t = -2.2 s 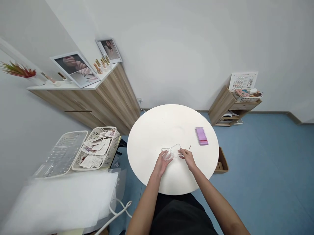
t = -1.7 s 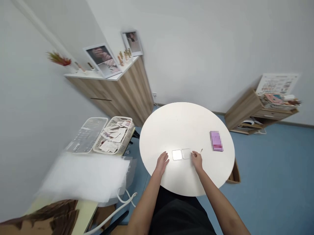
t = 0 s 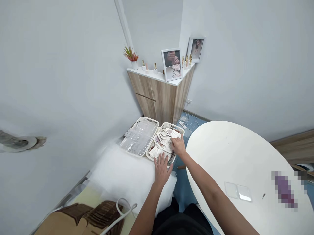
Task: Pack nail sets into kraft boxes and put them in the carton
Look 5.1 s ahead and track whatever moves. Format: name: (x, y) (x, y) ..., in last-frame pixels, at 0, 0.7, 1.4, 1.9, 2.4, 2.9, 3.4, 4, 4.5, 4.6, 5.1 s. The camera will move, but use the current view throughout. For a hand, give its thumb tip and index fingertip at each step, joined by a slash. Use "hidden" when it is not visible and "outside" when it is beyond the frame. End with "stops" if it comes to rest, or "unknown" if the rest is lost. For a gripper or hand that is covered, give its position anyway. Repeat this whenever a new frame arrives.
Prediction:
clear hinged plastic case: (238, 192) (238, 192) (238, 192) (237, 187) (241, 192) (239, 192) (235, 186) (237, 188) stops
press-on nail set card: (174, 135) (201, 163) (232, 186) (232, 186) (238, 190) stops
white foam wrapping sheet: (129, 176) (129, 176) (129, 176) (129, 176) (129, 176) (129, 176) (129, 176) (129, 176) (137, 178) (137, 178) (132, 187)
left hand: (171, 164)/(170, 156) (200, 164)/(197, 159) (231, 190)/(226, 179) (231, 191)/(226, 180) (234, 199)/(233, 189) (236, 206)/(243, 196) (232, 200)/(234, 189) (164, 207)/(158, 198) (148, 213)/(150, 204) (145, 212)/(148, 207) (177, 204)/(178, 206)
right hand: (173, 143)/(169, 141) (210, 171)/(203, 168) (263, 205)/(257, 195) (254, 196)/(250, 191) (249, 199)/(243, 194) (248, 209)/(241, 195) (239, 193)/(237, 182) (201, 191)/(196, 182) (168, 205)/(162, 198) (164, 207)/(159, 200) (170, 213)/(168, 196)

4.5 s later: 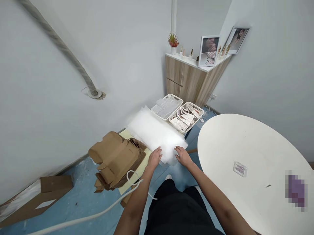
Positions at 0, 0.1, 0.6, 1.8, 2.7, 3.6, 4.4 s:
clear hinged plastic case: (240, 169) (240, 169) (240, 169) (236, 163) (265, 179) (237, 171) (236, 172)
press-on nail set card: (240, 169) (240, 169) (240, 169) hidden (265, 179) hidden hidden
white foam wrapping sheet: (157, 134) (157, 134) (156, 133) (226, 141) (244, 164) (236, 167) (235, 168)
left hand: (162, 154)/(163, 150) (161, 151)/(162, 150) (187, 145)/(188, 147) (220, 160)/(223, 155) (246, 182)/(244, 173) (229, 176)/(230, 178) (234, 169)/(236, 168)
right hand: (176, 154)/(173, 149) (174, 154)/(171, 149) (179, 154)/(180, 145) (236, 162)/(240, 152) (259, 180)/(267, 173) (235, 187)/(240, 178) (242, 174)/(242, 176)

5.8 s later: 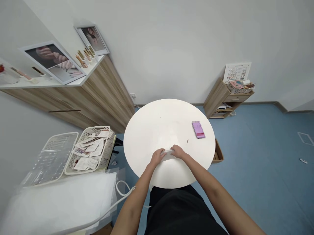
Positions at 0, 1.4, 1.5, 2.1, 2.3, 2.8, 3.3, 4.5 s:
white foam wrapping sheet: (168, 151) (169, 158) (169, 156) (167, 150) (167, 152) (170, 160) (169, 160) (169, 155)
left hand: (165, 153)/(166, 151) (167, 162)/(168, 158) (167, 158)/(167, 157) (164, 157)/(167, 147) (166, 159)/(167, 149) (167, 166)/(168, 158) (170, 170)/(174, 162) (166, 161)/(166, 161)
right hand: (172, 154)/(170, 152) (175, 163)/(171, 157) (174, 158)/(172, 156) (174, 152)/(168, 145) (172, 158)/(168, 148) (175, 162)/(173, 154) (178, 160)/(179, 157) (171, 164)/(169, 158)

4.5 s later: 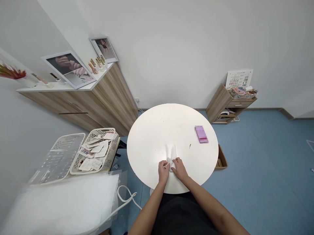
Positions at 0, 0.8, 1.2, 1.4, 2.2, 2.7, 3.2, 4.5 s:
left hand: (168, 164)/(168, 164) (171, 172)/(175, 165) (171, 155)/(170, 155) (170, 149)/(171, 147) (157, 164)/(156, 158) outside outside outside
right hand: (174, 167)/(171, 162) (180, 164)/(173, 157) (179, 161)/(175, 154) (178, 161)/(175, 152) (172, 158)/(167, 152) (115, 225)/(107, 221) outside outside

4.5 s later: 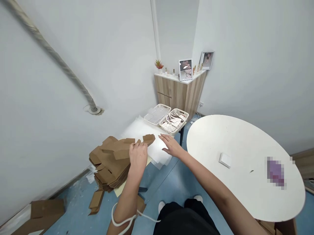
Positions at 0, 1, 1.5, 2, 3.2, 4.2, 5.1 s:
kraft folding box: (129, 146) (148, 130) (212, 137) (207, 143) (224, 147) (219, 147) (218, 146)
left hand: (144, 147)/(147, 150) (141, 152)/(132, 144) (205, 150)/(210, 145) (199, 156)/(203, 156) (215, 159)/(218, 161) (214, 160)/(217, 158) (215, 159)/(222, 158)
right hand: (162, 149)/(157, 136) (161, 137)/(154, 133) (215, 149)/(210, 143) (219, 156)/(218, 153) (230, 167)/(230, 165) (225, 157)/(223, 157) (230, 151)/(226, 151)

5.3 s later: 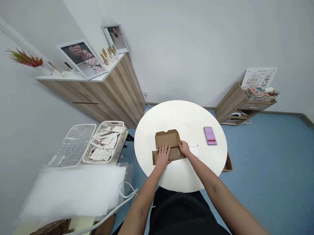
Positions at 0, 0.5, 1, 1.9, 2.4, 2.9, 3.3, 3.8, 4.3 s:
kraft folding box: (167, 146) (167, 147) (168, 147) (168, 147) (167, 147) (167, 147) (169, 146) (174, 146) (173, 147)
right hand: (179, 143)/(177, 144) (179, 148)/(179, 150) (182, 154)/(183, 156) (188, 149)/(186, 148) (178, 151)/(179, 154) (178, 153)/(180, 151) (179, 153)/(181, 150) (179, 161)/(176, 145) (179, 162)/(176, 146)

